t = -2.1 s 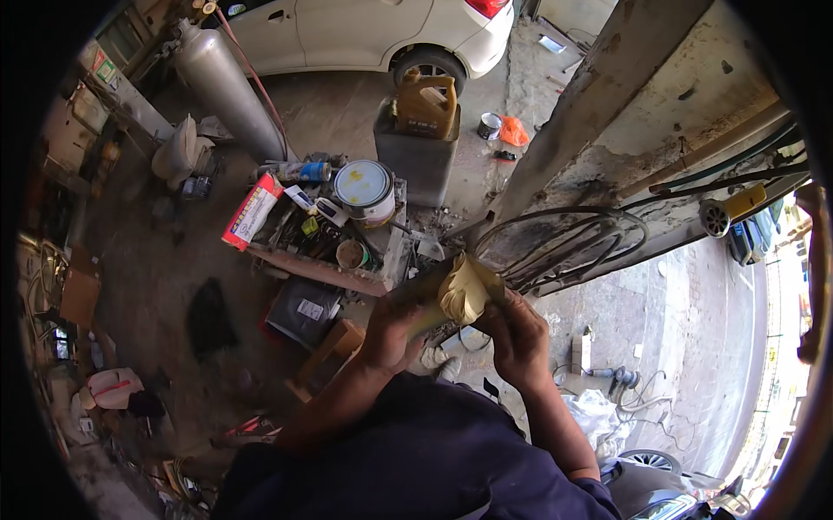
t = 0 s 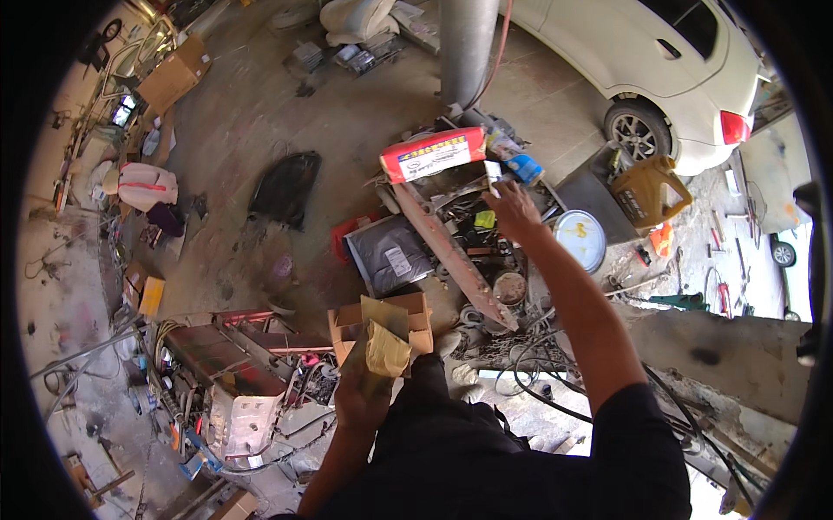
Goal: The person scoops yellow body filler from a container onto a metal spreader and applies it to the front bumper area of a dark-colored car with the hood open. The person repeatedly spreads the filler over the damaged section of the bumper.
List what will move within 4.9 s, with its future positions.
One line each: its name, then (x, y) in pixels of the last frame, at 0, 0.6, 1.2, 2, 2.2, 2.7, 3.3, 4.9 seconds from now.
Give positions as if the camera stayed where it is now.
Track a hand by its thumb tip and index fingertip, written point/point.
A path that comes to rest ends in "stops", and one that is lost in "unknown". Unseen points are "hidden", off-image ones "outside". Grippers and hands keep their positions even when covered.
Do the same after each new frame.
long metal spreader with filler: (377, 360) (365, 347) (527, 397) (537, 519) outside stops
yellow-stained metal scraper: (384, 313) (371, 301) (569, 377) outside outside stops
white and blue hardener tube: (493, 175) (506, 197) (561, 456) outside outside outside outside outside
left hand: (352, 361)/(368, 335) (343, 351)/(356, 324) (521, 397)/(544, 368) (541, 519)/(545, 513) outside outside stops
right hand: (496, 208)/(487, 197) (514, 196)/(511, 191) (571, 447)/(563, 430) outside outside outside outside outside

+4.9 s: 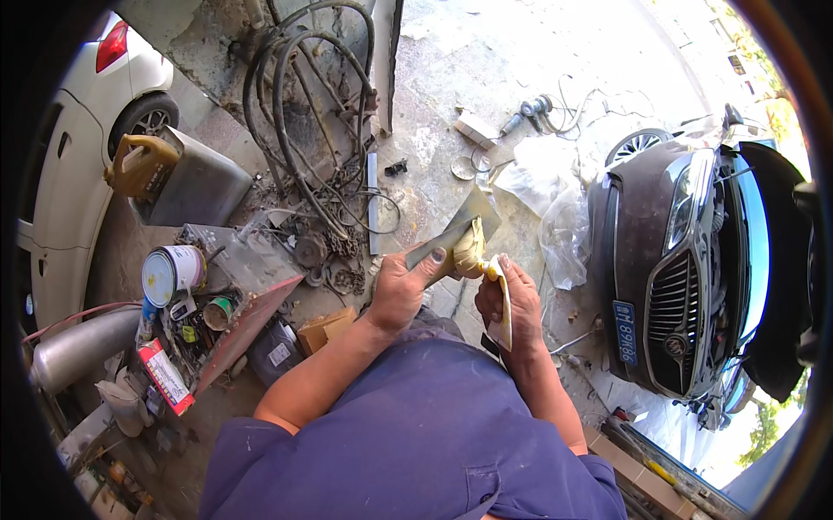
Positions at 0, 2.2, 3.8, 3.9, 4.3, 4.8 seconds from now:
long metal spreader with filler: (445, 250) (566, 393) (574, 267) (577, 264) (610, 183) (630, 147)
yellow-stained metal scraper: (480, 211) (556, 401) (611, 315) (610, 303) (622, 233) (623, 181)
white and blue hardener tube: (501, 299) outside hidden hidden hidden hidden
left hand: (441, 250)/(457, 241) (580, 388)/(571, 389) (574, 246)/(582, 260) (575, 242)/(584, 256) (608, 170)/(608, 186) (631, 141)/(620, 149)
right hand: (504, 254)/(491, 275) outside (602, 333)/(618, 317) (599, 324)/(615, 307) (617, 254)/(629, 236) (621, 205)/(631, 183)

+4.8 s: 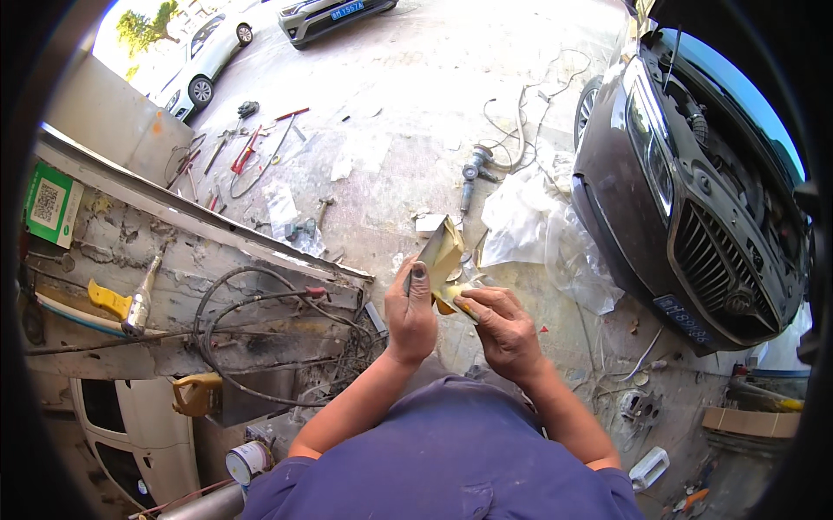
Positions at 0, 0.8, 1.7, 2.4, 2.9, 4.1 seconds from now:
long metal spreader with filler: (437, 257) (404, 263) (367, 244) (351, 249) (317, 226) (337, 86)
yellow-stained metal scraper: (458, 298) (473, 238) (388, 293) (400, 216) (348, 211) (356, 90)
left hand: (419, 265)/(437, 261) (367, 259)/(404, 246) (340, 260)/(359, 241) (314, 250)/(348, 236) (299, 240)/(315, 226) (313, 92)/(334, 90)
right hand: (478, 318)/(462, 298) (479, 266)/(458, 237) (414, 300)/(388, 285) (405, 243)/(382, 216) (356, 233)/(342, 212) (361, 110)/(341, 98)

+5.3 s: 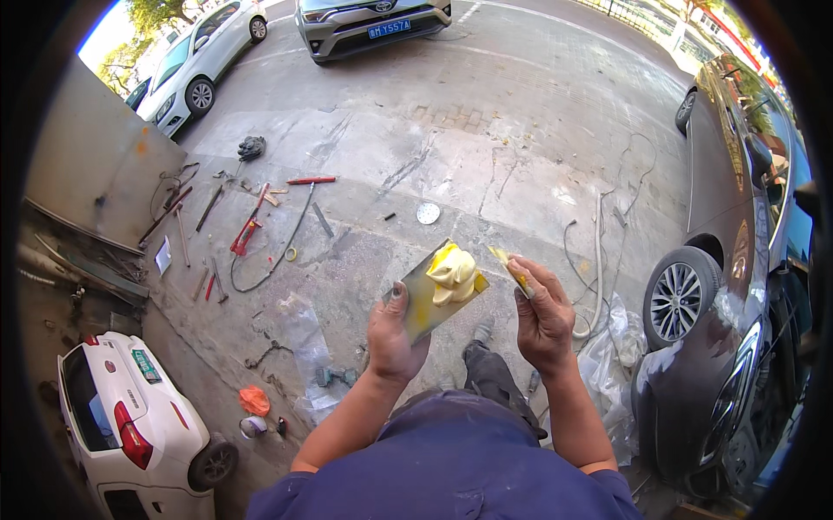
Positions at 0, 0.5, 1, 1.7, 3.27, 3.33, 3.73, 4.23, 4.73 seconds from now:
long metal spreader with filler: (436, 289) (458, 145) (503, 72) (501, 69) (530, 70) (531, 70) (526, 57) (540, 52) (531, 76)
yellow-stained metal scraper: (510, 269) (513, 153) (515, 93) (537, 64) (575, 75) (577, 69) (547, 76) (533, 79) (567, 78)
left hand: (395, 283)/(430, 270) (432, 147)/(442, 149) (498, 75)/(500, 73) (479, 60)/(496, 68) (507, 55)/(525, 65) (508, 54)/(524, 65) (506, 46)/(518, 57) (529, 49)/(536, 52) (512, 57)/(530, 70)
right hand: (508, 294)/(501, 267) (523, 167)/(513, 150) (519, 101)/(513, 90) (533, 70)/(532, 59) (564, 82)/(565, 68) (572, 80)/(574, 64) (553, 86)/(554, 74) (537, 93)/(534, 75) (560, 82)/(563, 70)

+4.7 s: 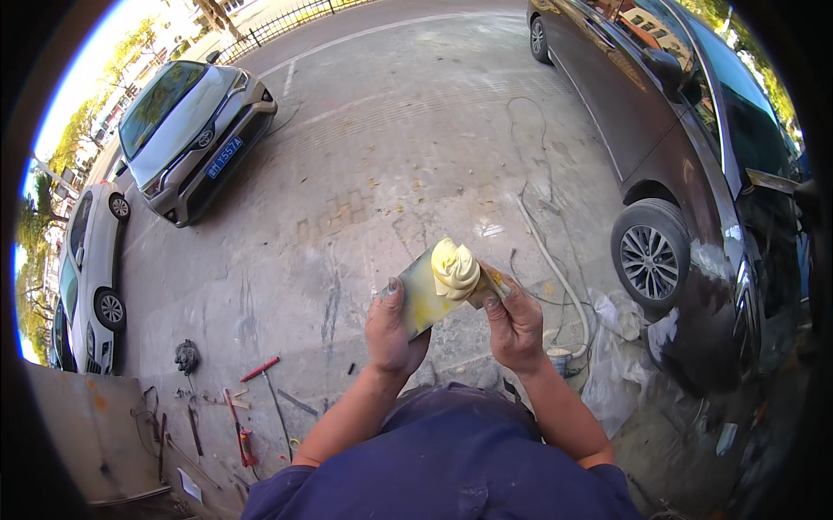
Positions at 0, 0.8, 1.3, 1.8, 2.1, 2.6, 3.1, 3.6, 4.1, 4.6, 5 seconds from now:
long metal spreader with filler: (431, 289) (443, 261) (449, 288) (425, 271) (442, 277) (443, 289) (425, 282) (456, 283) (429, 267) (441, 290) (434, 267)
yellow-stained metal scraper: (491, 282) (460, 296) (514, 268) (470, 295) (475, 282) (524, 249) (472, 272) (503, 270) (460, 313) (501, 289) (469, 301)
left hand: (388, 280)/(421, 268) (426, 288)/(431, 263) (403, 285)/(434, 271) (389, 274)/(419, 263) (426, 298)/(434, 275) (409, 289)/(424, 276) (398, 282)/(429, 271) (443, 307)/(445, 279) (403, 282)/(418, 262) (400, 280)/(434, 268) (396, 268)/(424, 260)
right hand: (483, 297)/(477, 269) (472, 314)/(457, 290) (508, 287)/(499, 259) (465, 332)/(442, 315) (484, 304)/(474, 277) (544, 273)/(538, 243) (468, 313)/(448, 288) (522, 266)/(504, 256) (477, 325)/(465, 305) (502, 303)/(491, 280) (477, 332)/(456, 316)

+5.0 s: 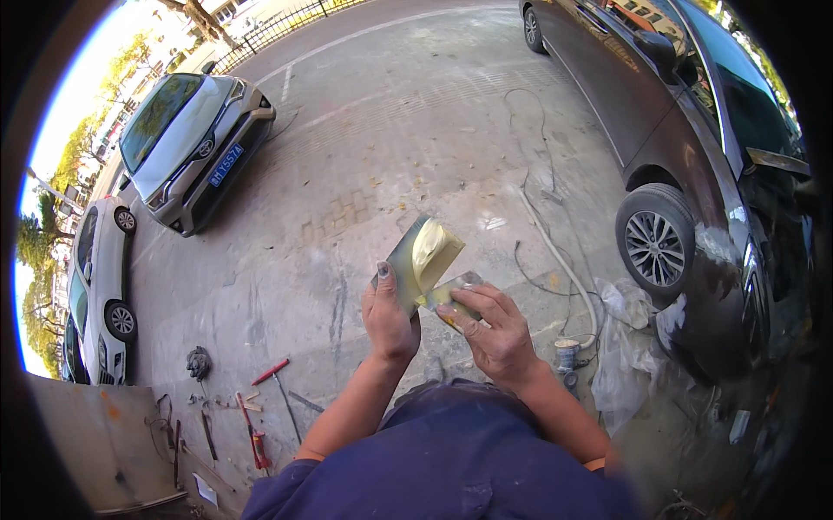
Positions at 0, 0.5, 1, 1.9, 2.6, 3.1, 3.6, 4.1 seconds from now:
long metal spreader with filler: (419, 261) (430, 258) (430, 281) (448, 250) (530, 264) (582, 208) (567, 186) (555, 194)
yellow-stained metal scraper: (456, 294) (460, 307) (486, 277) (463, 301) (604, 257) (614, 230) (631, 229) (611, 218)
left hand: (381, 265)/(409, 255) (403, 274)/(421, 262) (392, 275)/(426, 263) (424, 264)/(436, 247) (502, 246)/(525, 246) (565, 209)/(576, 205) (540, 166)/(559, 178) (530, 167)/(551, 181)
right hand: (466, 325)/(442, 308) (480, 318)/(462, 302) (494, 287)/(483, 263) (486, 316)/(470, 299) (599, 286)/(602, 257) (613, 250)/(614, 231) (625, 246)/(629, 225) (608, 232)/(614, 211)

